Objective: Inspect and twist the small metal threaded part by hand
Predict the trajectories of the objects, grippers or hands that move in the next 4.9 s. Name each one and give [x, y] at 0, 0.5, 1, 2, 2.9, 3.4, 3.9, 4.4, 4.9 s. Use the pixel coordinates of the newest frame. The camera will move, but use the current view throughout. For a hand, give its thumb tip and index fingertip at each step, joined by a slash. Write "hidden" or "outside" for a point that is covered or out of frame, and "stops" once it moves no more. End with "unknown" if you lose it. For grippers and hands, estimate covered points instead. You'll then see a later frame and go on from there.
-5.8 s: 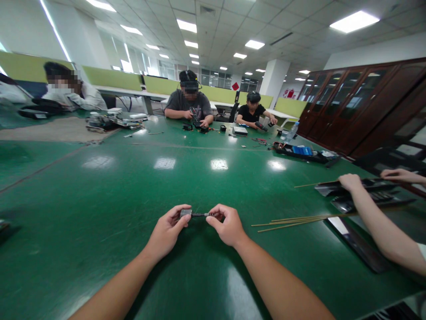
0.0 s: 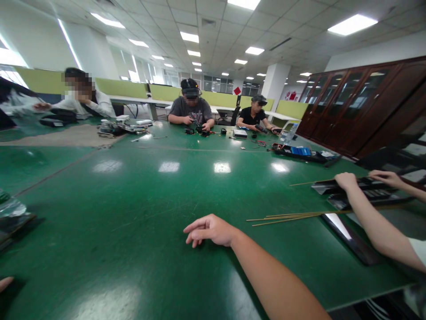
right hand: [192, 237]/[184, 232] [197, 220]/[194, 217] [200, 216]/[202, 202] [198, 219]/[195, 213] [196, 220]/[195, 216] [197, 219]/[196, 216] stops

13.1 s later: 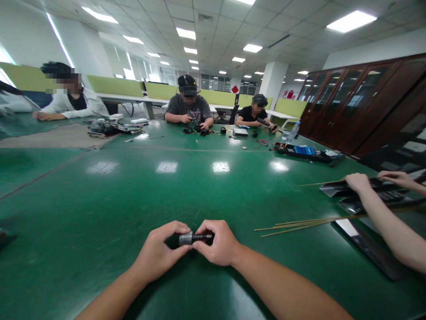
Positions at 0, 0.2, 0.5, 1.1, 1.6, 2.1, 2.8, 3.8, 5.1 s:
small metal threaded cylindrical part: [192, 238] [192, 238] [192, 239] [191, 239] [191, 238] [189, 238] [189, 234] [186, 231] [183, 228]
left hand: [189, 244]/[187, 234] [190, 246]/[187, 236] [189, 246]/[187, 236] [189, 245]/[186, 236] [188, 244]/[185, 235] [188, 243]/[185, 234] [186, 240]/[184, 230] [184, 236]/[182, 224] [183, 234]/[181, 221]
right hand: [195, 246]/[198, 240] [196, 244]/[198, 241] [196, 244]/[198, 241] [197, 243]/[199, 241] [197, 242]/[199, 240] [198, 241]/[199, 240] [198, 237]/[200, 237] [200, 232]/[201, 232] [202, 228]/[204, 230]

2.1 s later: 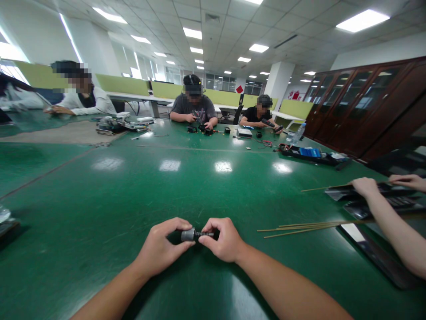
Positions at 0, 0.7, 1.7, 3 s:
small metal threaded cylindrical part: [194, 235] [193, 231] [190, 228] [188, 225]
left hand: [192, 240]/[189, 231] [190, 237]/[189, 227] [188, 233]/[187, 221] [188, 231]/[185, 218]
right hand: [202, 239]/[203, 237] [202, 235]/[204, 235] [204, 230]/[205, 230] [207, 226]/[208, 228]

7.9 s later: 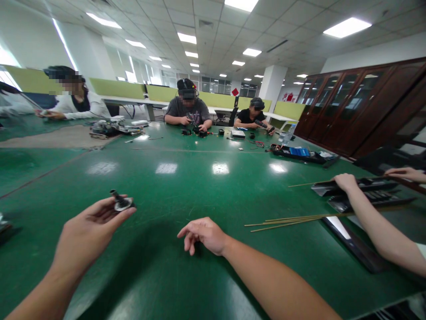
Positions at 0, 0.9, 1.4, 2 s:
small metal threaded cylindrical part: [121, 202] [178, 227] [180, 229] [181, 230]
left hand: [133, 208]/[127, 197] [177, 232]/[179, 221] [178, 234]/[181, 224] [178, 237]/[181, 226]
right hand: [189, 225]/[180, 237] [189, 235]/[187, 223] [187, 234]/[184, 227] [185, 235]/[184, 231]

